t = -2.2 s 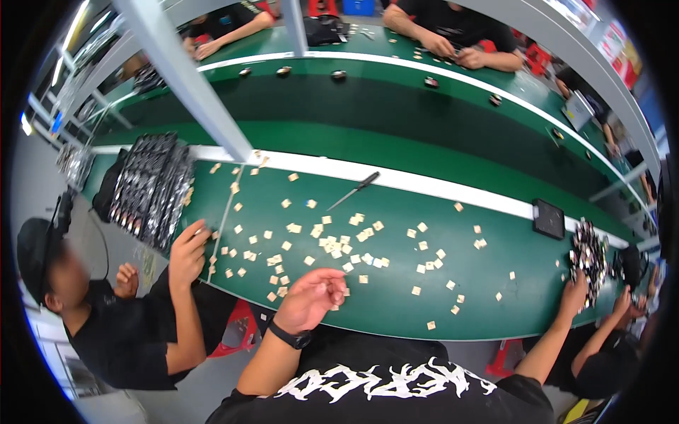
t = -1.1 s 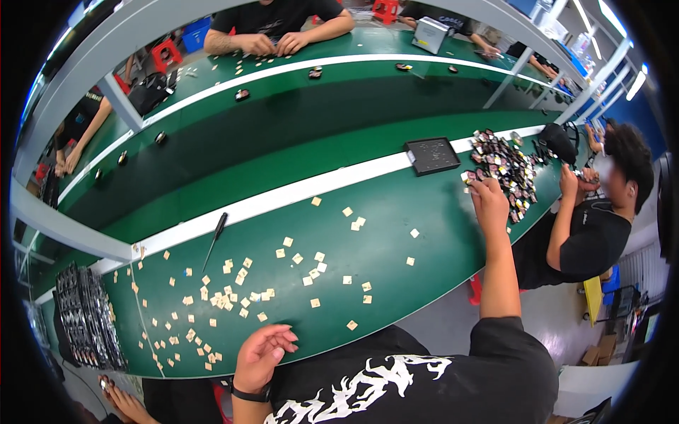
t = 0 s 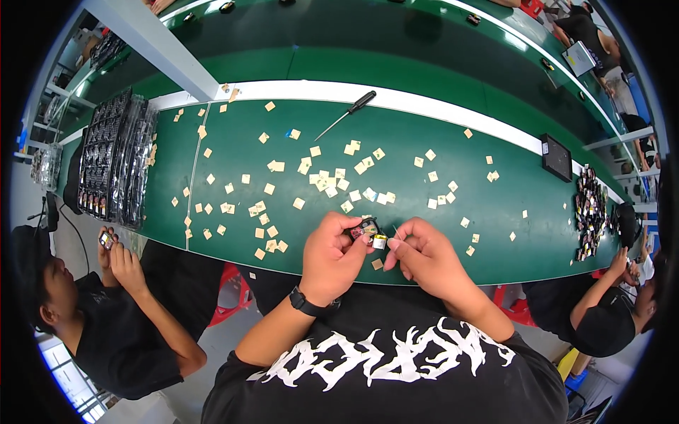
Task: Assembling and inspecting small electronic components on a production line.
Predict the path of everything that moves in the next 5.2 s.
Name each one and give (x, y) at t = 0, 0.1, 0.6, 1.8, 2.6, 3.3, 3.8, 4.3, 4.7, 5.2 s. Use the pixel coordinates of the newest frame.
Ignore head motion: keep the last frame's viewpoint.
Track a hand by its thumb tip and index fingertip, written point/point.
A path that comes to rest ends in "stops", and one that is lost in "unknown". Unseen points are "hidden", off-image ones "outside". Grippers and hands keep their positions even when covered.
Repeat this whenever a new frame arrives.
small black electronic module with battery: (368, 231) (368, 232) (366, 234) (361, 232) (360, 231) (349, 228) (343, 226) (339, 226) (335, 231) (327, 227)
metal tweezers: (401, 242) (399, 243) (410, 259) (390, 226) (399, 224) (389, 233) (376, 242) (428, 269) (418, 257) (405, 242)
left hand: (365, 239)/(359, 222) (365, 240)/(359, 224) (364, 240)/(362, 227) (362, 234)/(357, 224) (359, 239)/(358, 228) (348, 230)/(347, 204) (349, 232)/(345, 205) (352, 237)/(348, 200) (355, 241)/(356, 206) (350, 242)/(354, 205)
right hand: (392, 243)/(395, 246) (388, 245)/(391, 246) (385, 242)/(393, 241) (383, 238)/(382, 235) (371, 230)/(381, 233) (374, 236)/(374, 228) (368, 244)/(360, 214) (425, 241)/(412, 249) (435, 257)/(428, 294) (370, 237)/(366, 238)

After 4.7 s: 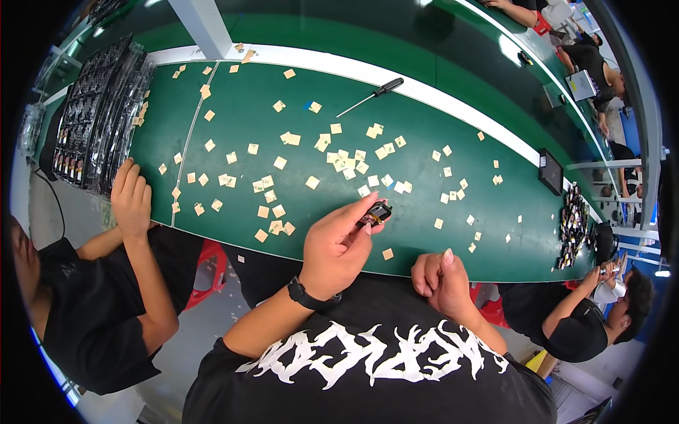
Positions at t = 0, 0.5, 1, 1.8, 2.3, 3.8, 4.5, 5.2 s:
small black electronic module with battery: (375, 215) (374, 211) (378, 209) (362, 202) (217, 163) (81, 219) stops
small black electronic module with battery: hidden hidden hidden hidden hidden hidden (436, 219) (350, 218)
metal tweezers: (430, 250) (419, 233) (407, 216) hidden hidden hidden hidden hidden
left hand: (368, 228)/(375, 192) (364, 229)/(376, 191) (363, 232)/(380, 192) (360, 221)/(361, 187) (221, 168)/(216, 150) outside/(554, 194) (415, 232)/(422, 206) (362, 224)/(360, 195)
right hand: (447, 251)/(435, 287) (383, 226)/(377, 226) (379, 222)/(375, 227) (445, 227)/(439, 224) (554, 242)/(565, 241) (567, 234)/(577, 235) (440, 233)/(456, 209) (396, 241)/(383, 257)

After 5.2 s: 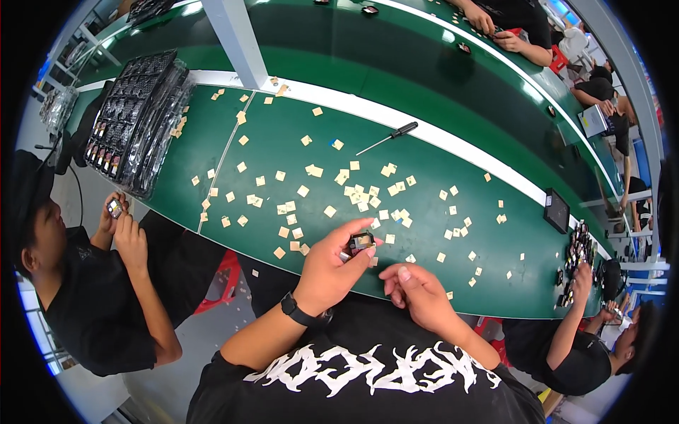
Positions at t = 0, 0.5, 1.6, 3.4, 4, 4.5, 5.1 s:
small black electronic module with battery: (360, 245) (365, 248) (356, 260) (355, 239) (359, 243) (357, 248) (345, 236)
metal tweezers: hidden (398, 277) (373, 260) (384, 245) (387, 244) (389, 233) hidden
left hand: (370, 252)/(371, 226) (368, 254)/(369, 233) (363, 266)/(362, 212) (354, 244)/(359, 231) (357, 255)/(361, 232) (351, 261)/(362, 239) (344, 243)/(348, 212)
right hand: (400, 269)/(387, 283) (379, 259)/(387, 259) (365, 266)/(353, 251) (377, 252)/(373, 243) (369, 247)/(369, 246) (358, 252)/(377, 239) (544, 242)/(544, 236)

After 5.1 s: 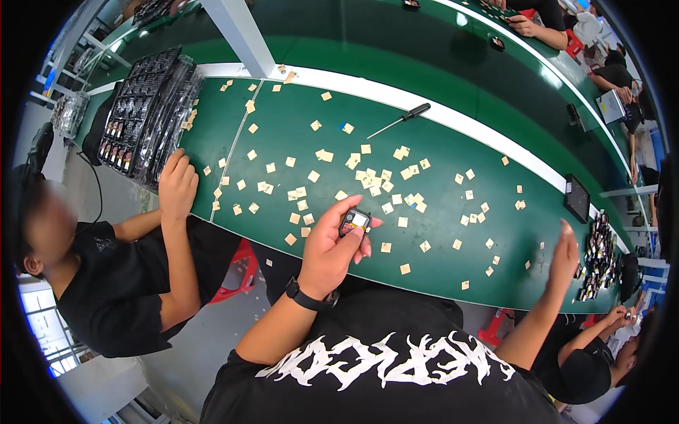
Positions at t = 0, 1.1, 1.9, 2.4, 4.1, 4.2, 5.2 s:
small black electronic module with battery: (355, 223) (345, 223) (333, 258) (345, 266) (366, 284) (367, 285) (348, 274)
small black electronic module with battery: hidden (570, 268) (451, 252) stops
metal tweezers: hidden hidden hidden (404, 291) (385, 304) (386, 304) (372, 299)
left hand: (354, 230)/(357, 198) (352, 236)/(354, 194) (337, 268)/(361, 229) (339, 280)/(371, 234) (356, 286)/(385, 259) (355, 287)/(384, 259) (327, 294)/(364, 248)
right hand: (562, 229)/(562, 223) (569, 259)/(573, 258) (441, 264)/(450, 247) (404, 299)/(408, 285) (405, 294)/(405, 297) (405, 294)/(403, 297) (393, 292)/(390, 285)

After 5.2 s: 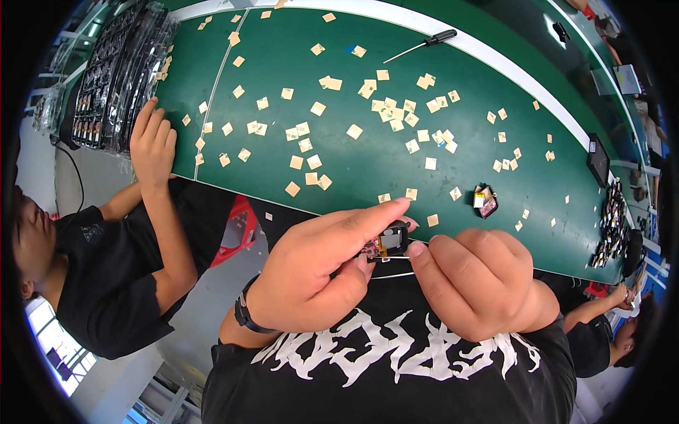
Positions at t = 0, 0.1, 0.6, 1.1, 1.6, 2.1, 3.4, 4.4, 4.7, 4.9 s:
small black electronic module with battery: (388, 241) (387, 240) (364, 220) (190, 113) (99, 179) stops
small black electronic module with battery: (485, 200) (485, 200) (485, 200) (475, 200) (475, 199) (405, 178) (410, 188) (422, 187) (418, 194) (416, 197)
metal tweezers: (407, 266) (406, 266) (414, 247) (493, 213) (494, 226) (460, 189) (440, 182) (453, 191) (456, 165) (443, 167)
left hand: (347, 259)/(396, 198) (347, 259)/(398, 198) (340, 237)/(374, 180) (193, 119)/(186, 99) (351, 160)/(352, 125) (413, 187)/(409, 158) (417, 194)/(432, 184) (418, 197)/(430, 177) (414, 205)/(428, 189) (413, 207)/(430, 190)
right hand: (433, 256)/(431, 249) (430, 257)/(430, 252) (439, 244)/(437, 226) (475, 220)/(507, 187) (465, 218)/(490, 196) (465, 202)/(468, 189) (425, 187)/(424, 167) (434, 197)/(434, 190) (425, 189)/(443, 185) (419, 197)/(436, 191)

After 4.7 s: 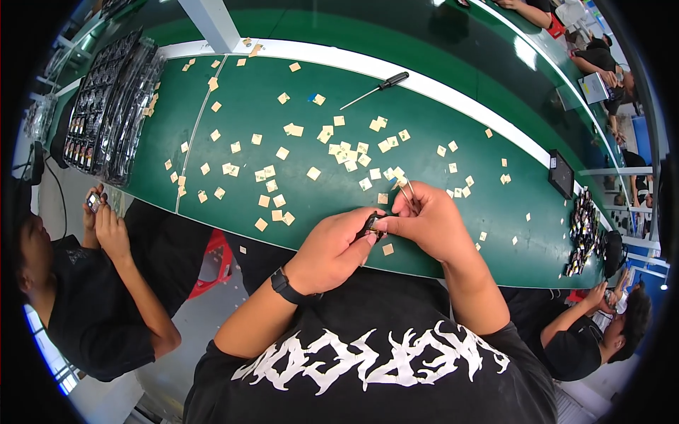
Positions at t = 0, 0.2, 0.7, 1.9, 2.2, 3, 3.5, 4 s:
small black electronic module with battery: (371, 226) (370, 229) (362, 224) (164, 146) stops
metal tweezers: (408, 197) (396, 201) hidden hidden hidden (416, 240) (407, 250) (409, 226)
left hand: (370, 236)/(383, 221) (368, 238)/(384, 222) (357, 225)/(369, 217) (185, 168)/(168, 157) (236, 180)/(224, 166) (371, 223)/(380, 209) (368, 227)/(379, 205) (369, 221)/(382, 210)
right hand: (380, 221)/(397, 217) (375, 229)/(390, 222) (537, 209)/(541, 209) (576, 245)/(580, 238) (573, 240)/(580, 243) (415, 250)/(421, 234) (396, 253)/(418, 244) (410, 231)/(421, 226)

